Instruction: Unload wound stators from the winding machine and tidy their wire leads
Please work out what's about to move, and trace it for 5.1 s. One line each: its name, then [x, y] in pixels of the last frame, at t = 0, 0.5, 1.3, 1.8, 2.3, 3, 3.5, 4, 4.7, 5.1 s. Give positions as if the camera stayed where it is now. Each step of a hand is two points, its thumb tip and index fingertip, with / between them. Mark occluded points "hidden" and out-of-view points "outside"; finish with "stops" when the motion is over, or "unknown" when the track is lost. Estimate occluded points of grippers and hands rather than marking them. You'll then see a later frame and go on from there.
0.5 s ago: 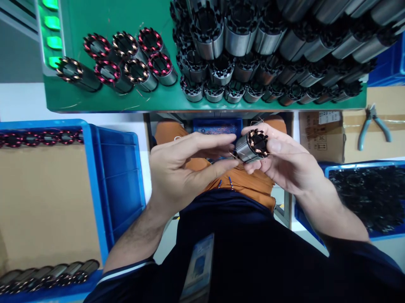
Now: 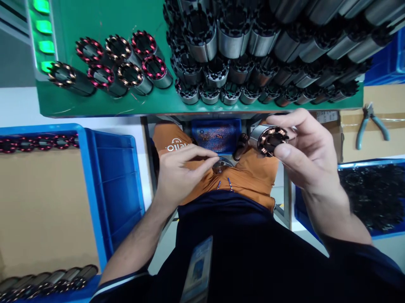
copper-wound stator: [268, 140] [252, 162] [235, 171] [237, 169] [234, 166] [231, 161] [230, 170] [238, 181] [246, 178] [251, 185]
left hand: [218, 157]/[219, 156] [232, 152]/[229, 151] [252, 190]/[250, 153] [244, 180]/[251, 156] unknown
right hand: [273, 148]/[269, 121] [259, 170]/[248, 138] [238, 183]/[232, 149] [256, 146]/[258, 147] [248, 167]/[252, 160] [238, 154]/[230, 149] [245, 175]/[244, 173] unknown

